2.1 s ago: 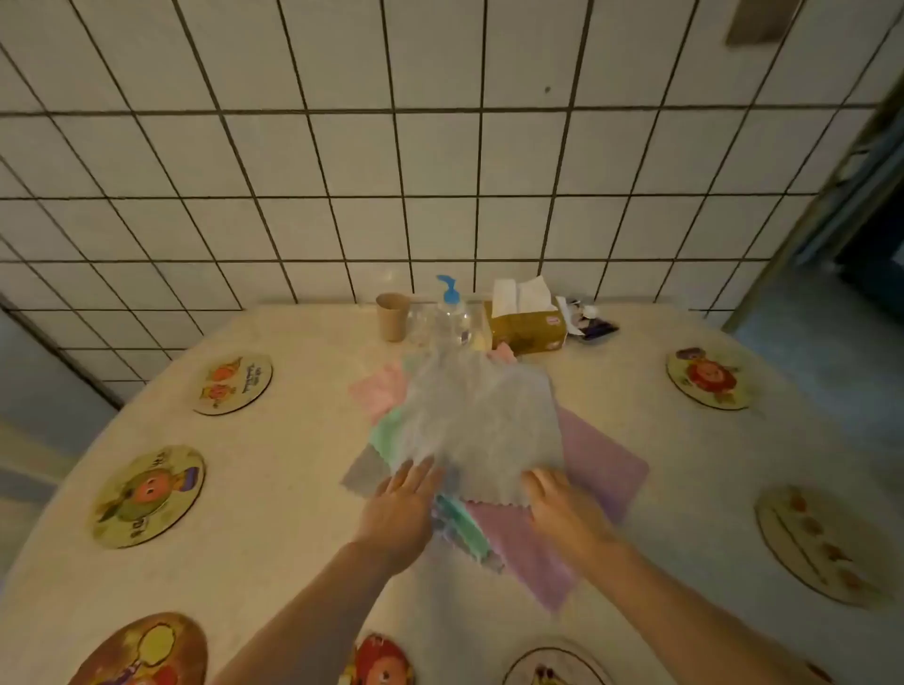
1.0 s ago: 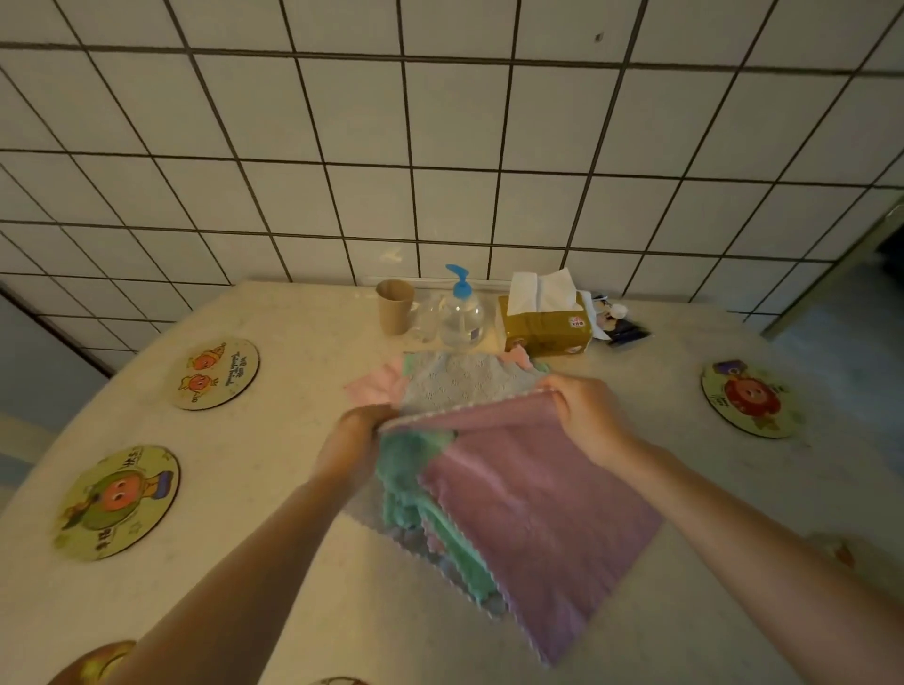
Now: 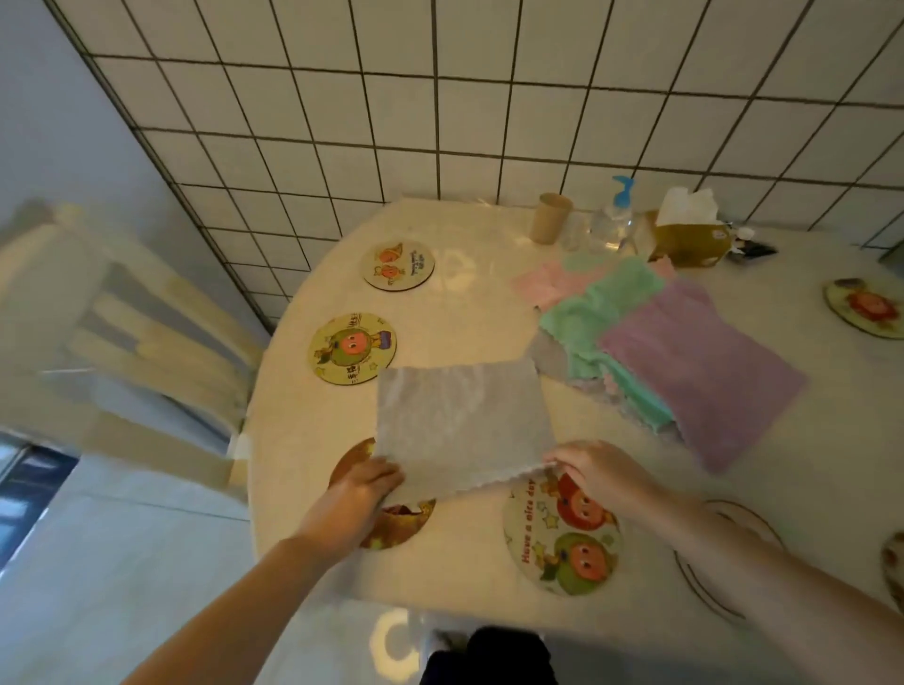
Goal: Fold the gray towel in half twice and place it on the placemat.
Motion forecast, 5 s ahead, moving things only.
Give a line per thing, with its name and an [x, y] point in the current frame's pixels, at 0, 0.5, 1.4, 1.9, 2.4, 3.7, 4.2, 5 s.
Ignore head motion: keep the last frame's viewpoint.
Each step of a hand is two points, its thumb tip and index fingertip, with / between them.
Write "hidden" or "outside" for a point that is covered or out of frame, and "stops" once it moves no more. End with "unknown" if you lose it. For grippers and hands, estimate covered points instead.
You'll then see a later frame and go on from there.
gray and mauve two-sided towel: [463, 428] [468, 465] [459, 440] [454, 438] [456, 441] [454, 401] [449, 394] [447, 392]
left hand: [381, 528]/[399, 495] [414, 518]/[401, 519] [361, 369]/[366, 366] [420, 504]/[428, 486] [403, 542]/[402, 526] [367, 411]/[367, 414] [367, 382]/[367, 378] [371, 368]/[366, 379]
right hand: [558, 463]/[539, 455] [530, 520]/[554, 527] [520, 351]/[511, 352] [529, 507]/[517, 482] [572, 540]/[531, 505] [540, 385]/[537, 378] [520, 358]/[519, 356] [515, 360]/[518, 357]

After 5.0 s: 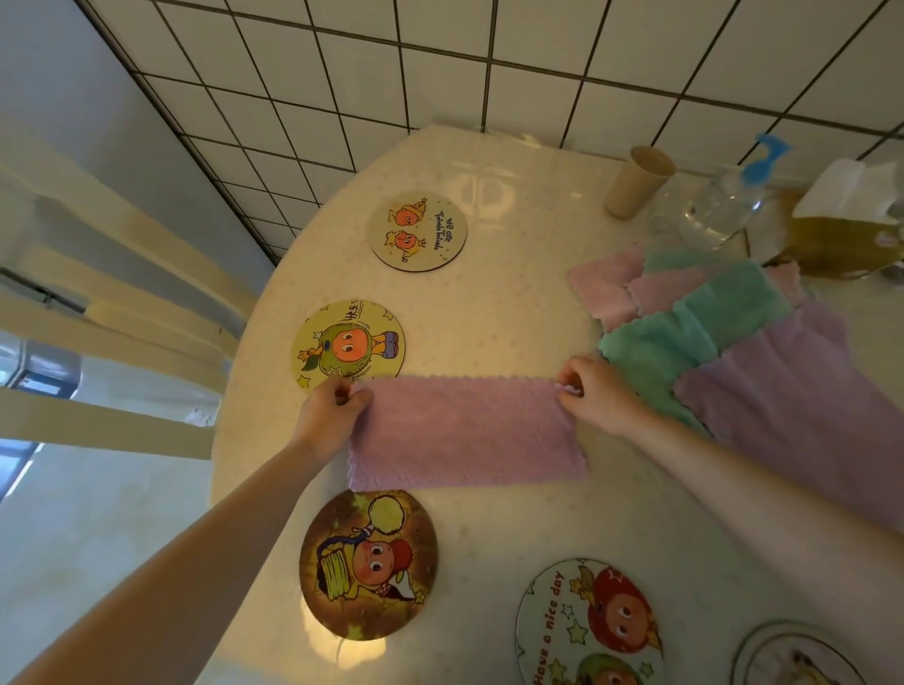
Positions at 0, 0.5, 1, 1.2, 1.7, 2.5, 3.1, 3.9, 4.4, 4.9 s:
gray and mauve two-sided towel: [465, 431] [440, 419] [442, 424] [442, 426] [444, 426] [471, 573] [470, 524] [457, 497] [461, 498] [481, 491]
left hand: [368, 388]/[361, 400] [312, 388]/[302, 381] [385, 509]/[386, 455] [378, 513]/[381, 457] [449, 526]/[445, 464] [430, 666]/[441, 616] [430, 545]/[405, 596] [412, 477]/[388, 467] [424, 518]/[402, 461] [442, 489]/[435, 484]
right hand: [560, 393]/[565, 393] [554, 381]/[547, 351] [545, 520]/[493, 477] [555, 511]/[499, 470] [564, 514]/[528, 477] [566, 630]/[496, 591] [512, 566]/[512, 576] [496, 481]/[500, 494] [507, 462]/[522, 465] [487, 461]/[515, 448]

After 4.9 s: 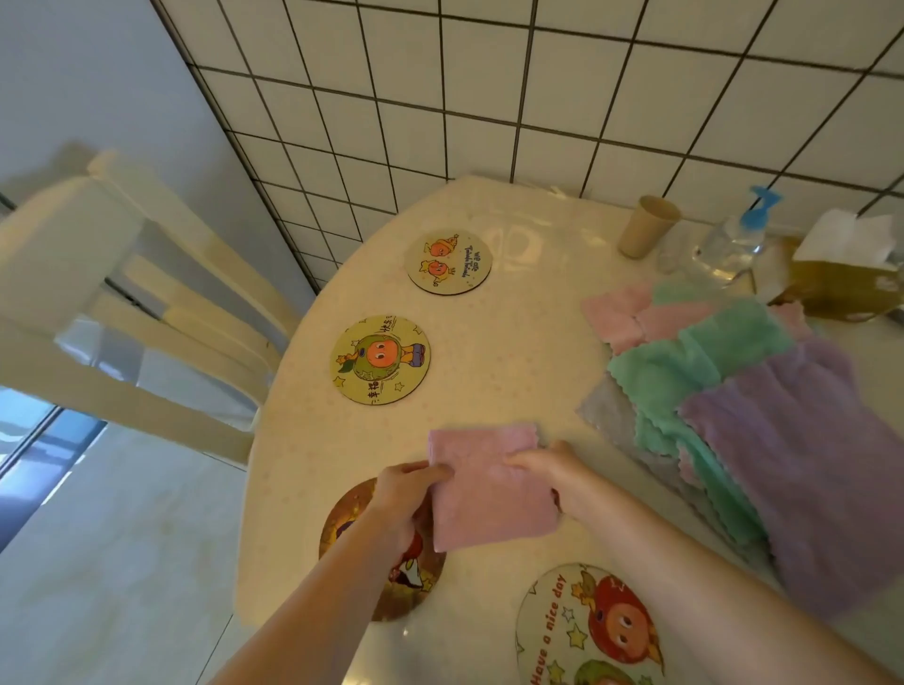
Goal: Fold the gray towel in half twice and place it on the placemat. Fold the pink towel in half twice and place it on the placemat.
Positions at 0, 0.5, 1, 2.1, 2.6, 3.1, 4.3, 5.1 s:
gray and mauve two-sided towel: [490, 486] [440, 298] [448, 256] stops
gray and mauve two-sided towel: [805, 466] [805, 466] [805, 466] [805, 466] [781, 443] [775, 351] [488, 533] [488, 498]
left hand: [455, 479]/[449, 476] [418, 272]/[416, 270] [431, 233]/[436, 227] [601, 409]/[613, 397] [765, 523]/[769, 474] [741, 333]/[751, 334] [371, 638]/[383, 632] [408, 434]/[405, 445]
right hand: [497, 459]/[525, 455] [470, 296]/[474, 293] [470, 265]/[472, 263] [716, 483]/[732, 472] [833, 561]/[835, 557] outside [575, 684]/outside [599, 476]/[601, 473]

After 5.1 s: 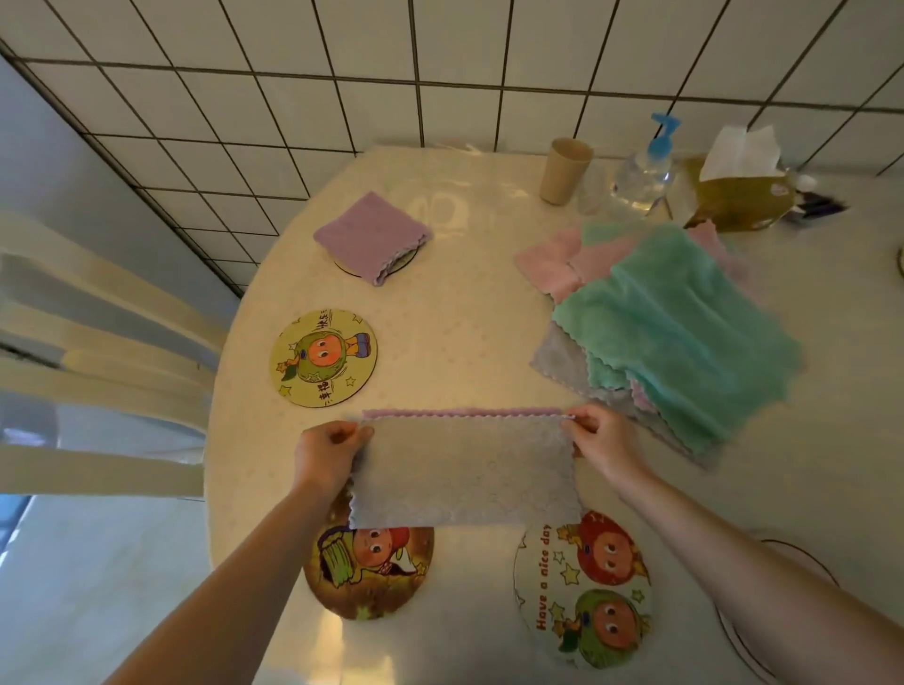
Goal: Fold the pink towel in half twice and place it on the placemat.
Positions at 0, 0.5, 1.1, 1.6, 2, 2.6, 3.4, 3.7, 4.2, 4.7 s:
gray and mauve two-sided towel: [465, 468] [466, 460] [466, 462] [464, 473] [466, 469] [489, 539] [463, 541] [446, 521] [447, 512] [440, 510]
left hand: [370, 428]/[369, 439] [374, 413]/[370, 426] [391, 466]/[393, 441] [401, 558]/[409, 502] [379, 566]/[362, 496] [508, 615]/[511, 570] [453, 593]/[447, 615] [404, 529]/[413, 562] [394, 515]/[406, 540] [423, 534]/[400, 501]
right hand: [562, 422]/[565, 419] [558, 413]/[561, 417] [563, 464]/[559, 438] [552, 570]/[519, 527] [584, 552]/[554, 509] [544, 663]/[540, 651] [543, 598]/[514, 583] [478, 499]/[495, 513] [481, 482]/[500, 501] [468, 482]/[490, 473]

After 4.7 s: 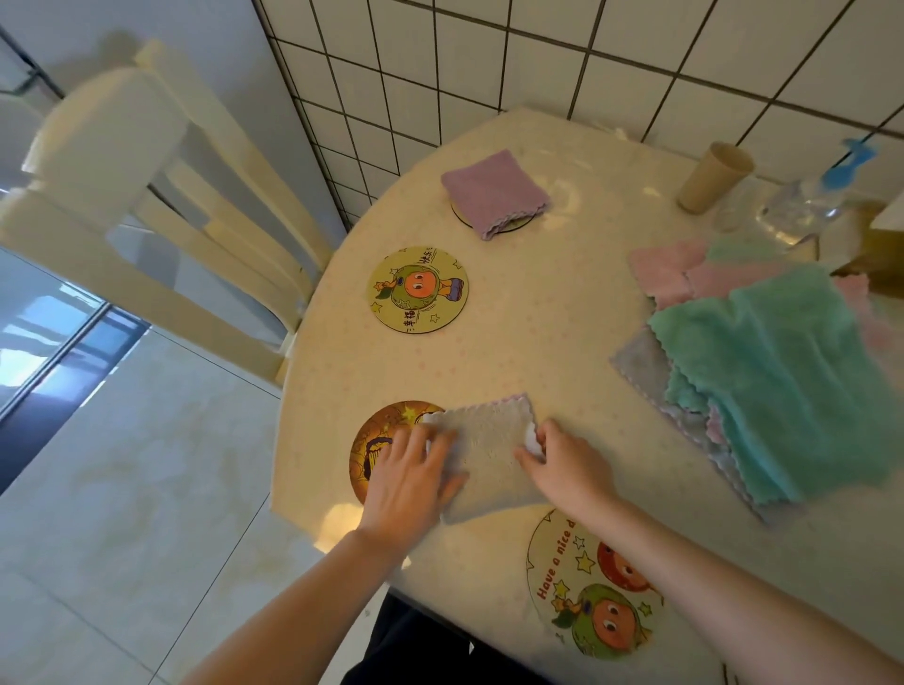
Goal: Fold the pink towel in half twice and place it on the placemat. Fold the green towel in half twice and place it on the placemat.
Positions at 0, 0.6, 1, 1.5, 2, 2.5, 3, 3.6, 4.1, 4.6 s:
gray and mauve two-sided towel: [483, 456] [484, 460] [487, 431] [415, 291] [429, 293] [420, 284] stops
green and pink two-sided towel: [777, 379] [777, 379] [777, 379] [777, 379] [777, 379] [777, 379] [777, 379] [779, 363] [784, 352] [840, 303]
left hand: [463, 470]/[450, 435] [450, 477]/[431, 450] [463, 427]/[452, 435] [396, 250]/[391, 245] [409, 247]/[405, 239] [457, 259]/[461, 248] [724, 426]/[724, 418] [730, 450]/[755, 419] [748, 393]/[756, 384] [722, 276]/[736, 272]
right hand: [517, 442]/[539, 443] [522, 453]/[541, 447] [522, 407]/[518, 409] [442, 305]/[442, 305] [439, 311]/[442, 315] [543, 355]/[538, 357] [787, 494]/[795, 481] [856, 462]/[858, 456] [844, 426]/[853, 432] outside

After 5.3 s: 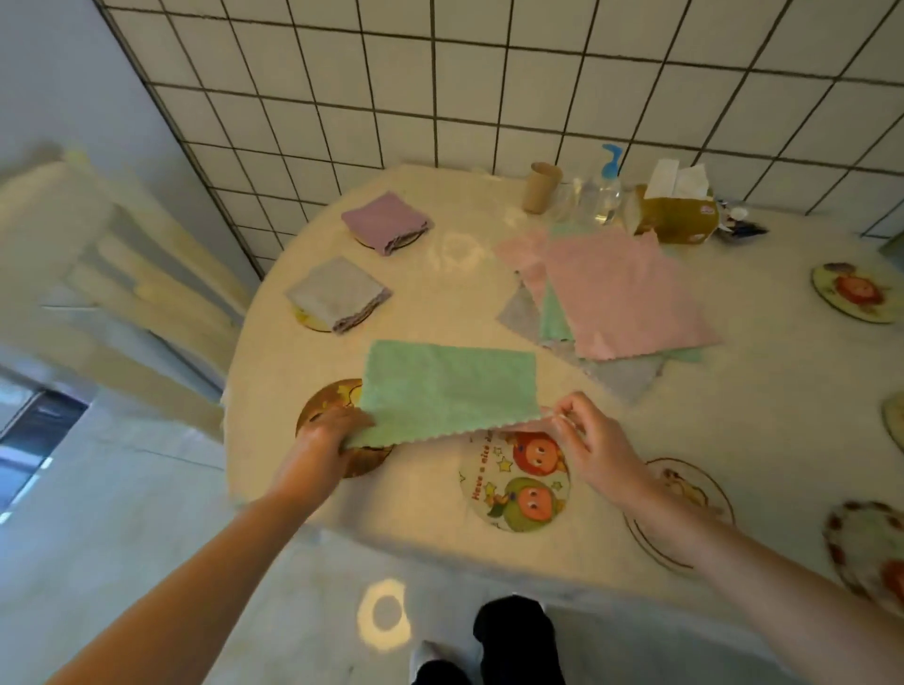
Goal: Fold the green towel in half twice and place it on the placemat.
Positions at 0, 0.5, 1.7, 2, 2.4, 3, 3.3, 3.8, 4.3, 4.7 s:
green and pink two-sided towel: [452, 391] [453, 447] [451, 436] [451, 434] [451, 426] [452, 425] [449, 425] [453, 465] [452, 484] [430, 458]
left hand: [341, 456]/[365, 426] [352, 485]/[359, 485] [372, 391]/[368, 404] [371, 391]/[368, 403] [435, 466]/[442, 436] [378, 501]/[364, 467] [448, 494]/[447, 452] [476, 527]/[479, 497] [466, 535]/[467, 502] [409, 469]/[416, 504]
right hand: [554, 420]/[555, 425] [545, 481]/[545, 476] [526, 393]/[534, 394] [530, 386]/[536, 387] [507, 455]/[491, 432] [560, 522]/[514, 472] [538, 480]/[510, 461] [517, 524]/[495, 517] [548, 489]/[490, 486] [465, 445]/[474, 453]

